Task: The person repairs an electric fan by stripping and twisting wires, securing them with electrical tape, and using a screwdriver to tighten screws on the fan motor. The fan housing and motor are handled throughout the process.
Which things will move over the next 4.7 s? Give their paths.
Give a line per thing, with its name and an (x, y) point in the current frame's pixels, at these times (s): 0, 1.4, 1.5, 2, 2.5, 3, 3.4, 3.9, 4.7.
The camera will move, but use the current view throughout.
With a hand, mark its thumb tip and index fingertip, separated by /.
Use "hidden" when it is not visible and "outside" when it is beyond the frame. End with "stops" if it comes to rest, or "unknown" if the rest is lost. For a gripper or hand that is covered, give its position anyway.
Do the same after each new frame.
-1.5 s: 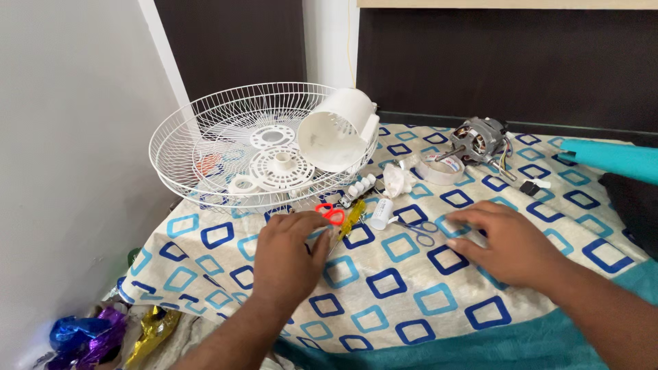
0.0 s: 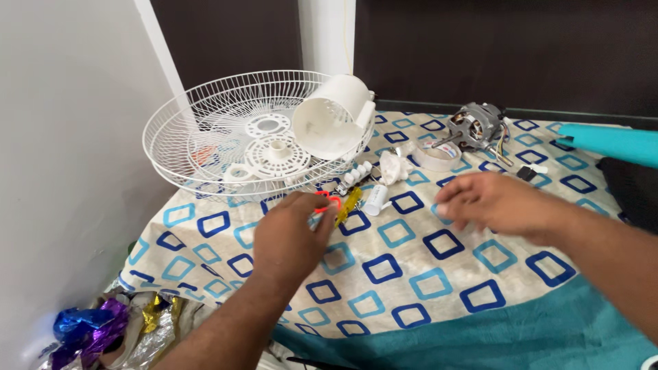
grey metal fan motor: (474, 126) (497, 133) (495, 157) (498, 170) (497, 171) (484, 169) (494, 166) (527, 164) (482, 203)
left hand: (335, 212)/(329, 204) (472, 152)/(464, 168) (475, 161)/(473, 186) (441, 153)/(467, 172) (499, 163)/(479, 158) (485, 166)/(467, 152) (489, 180)/(453, 131) (530, 194)/(477, 114) (467, 156)/(475, 166)
right hand: (438, 210)/(440, 203) (497, 169)/(490, 109) (493, 188)/(484, 129) (543, 160)/(504, 157) (548, 157)/(476, 182) (495, 186)/(480, 202) (517, 184)/(504, 190) (553, 135)/(502, 145) (509, 184)/(504, 165)

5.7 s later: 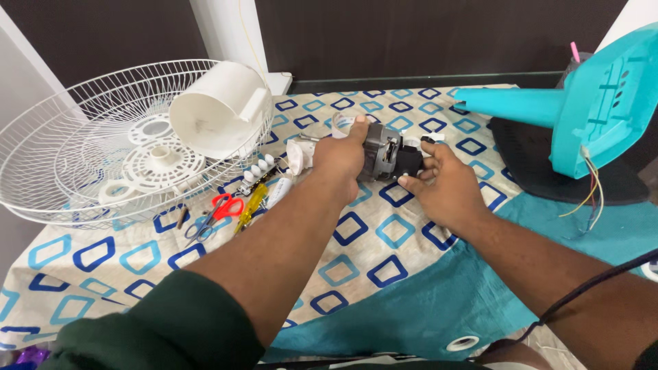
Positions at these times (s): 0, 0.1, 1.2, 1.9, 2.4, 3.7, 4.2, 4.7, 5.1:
grey metal fan motor: (386, 153) (384, 152) (372, 155) (369, 153) (385, 153) stops
yellow-handled screwdriver: (250, 211) (250, 211) (237, 207) (444, 158) (462, 161) (433, 200) (434, 198) (431, 193) (432, 186)
left hand: (362, 117)/(357, 145) (363, 123)/(357, 148) (220, 230)/(223, 228) (361, 202)/(356, 125) (373, 186)/(392, 122) (396, 188)/(379, 123) stops
right hand: (403, 182)/(425, 147) (401, 182)/(424, 146) (439, 178)/(438, 185) (454, 165)/(440, 180) (475, 166)/(458, 183) (434, 196)/(422, 204) (434, 189)/(419, 199) (429, 192)/(425, 200) (431, 195)/(437, 189)

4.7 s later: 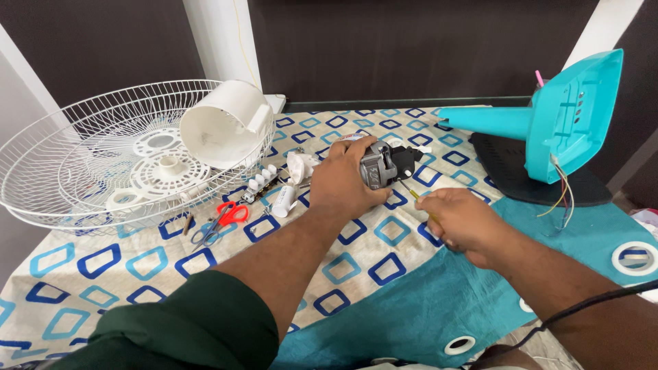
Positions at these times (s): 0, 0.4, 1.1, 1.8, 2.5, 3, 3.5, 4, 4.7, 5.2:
yellow-handled screwdriver: (423, 205) (423, 198) (424, 192) (426, 186) (423, 185) (426, 191) (415, 191) (415, 205) (416, 210) (425, 200)
right hand: (420, 203)/(417, 211) (422, 206)/(428, 201) (415, 198)/(434, 197) (421, 189)/(427, 181) (414, 183)/(435, 175) (415, 189)/(433, 175) (403, 197)/(419, 183) (417, 196)/(405, 205) (422, 202)/(408, 212) (417, 195)/(415, 196)

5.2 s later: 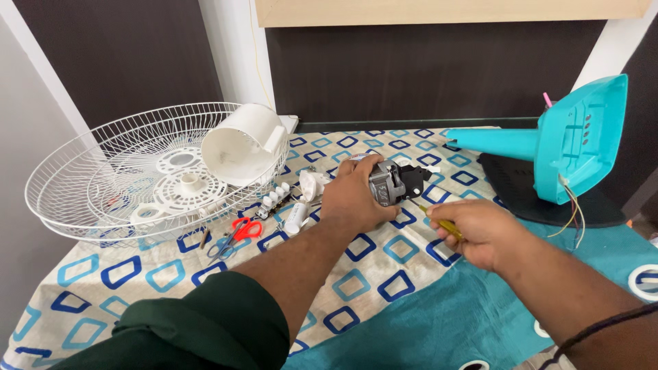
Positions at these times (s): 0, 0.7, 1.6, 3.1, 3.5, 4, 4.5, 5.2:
yellow-handled screwdriver: (437, 219) (435, 213) (430, 206) (426, 227) (420, 241) (420, 235) (430, 228) (432, 229)
right hand: (429, 214)/(427, 215) (425, 221)/(435, 215) (426, 208)/(429, 206) (415, 207)/(414, 215) (414, 216)/(407, 227) (416, 214)/(409, 223) (414, 203)/(415, 217) (408, 213)/(406, 217)

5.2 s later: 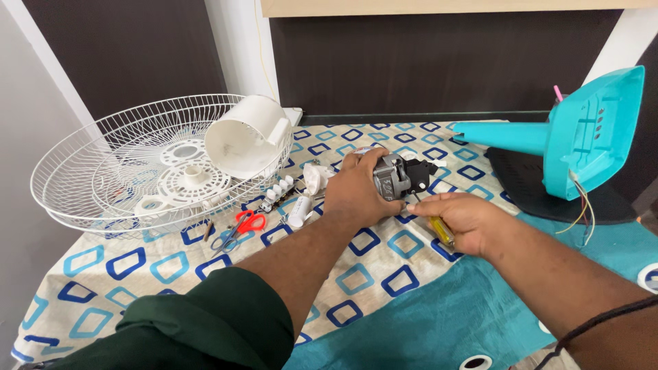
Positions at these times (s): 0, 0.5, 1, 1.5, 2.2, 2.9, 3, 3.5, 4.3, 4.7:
yellow-handled screwdriver: (437, 224) (437, 221) (430, 238) (451, 195) hidden hidden hidden hidden hidden hidden
right hand: (412, 208)/(411, 211) (427, 200)/(417, 208) (407, 224)/(416, 212) (442, 204)/(456, 189) (420, 191)/(416, 197) stops

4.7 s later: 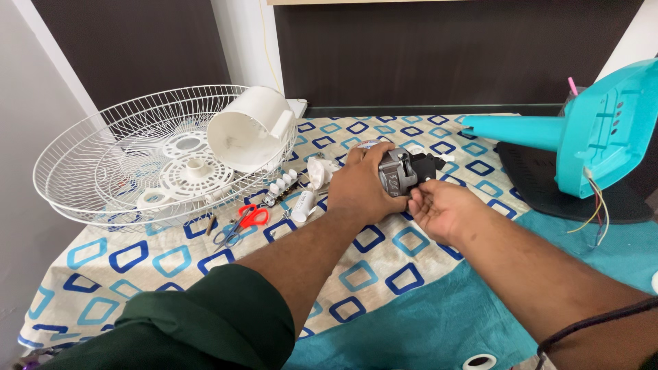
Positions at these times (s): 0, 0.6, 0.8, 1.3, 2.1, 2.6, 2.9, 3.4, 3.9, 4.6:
yellow-handled screwdriver: hidden hidden (491, 230) (464, 221) (429, 226) (431, 223) (431, 225) (432, 223) (435, 213) (428, 212)
right hand: (423, 183)/(418, 187) (429, 193)/(435, 199) (460, 211)/(488, 208) (453, 208)/(452, 216) (433, 216)/(417, 222) (431, 210)/(414, 220) (435, 215)/(416, 223) (435, 212)/(415, 221) (429, 206)/(422, 212) (440, 208)/(419, 211)

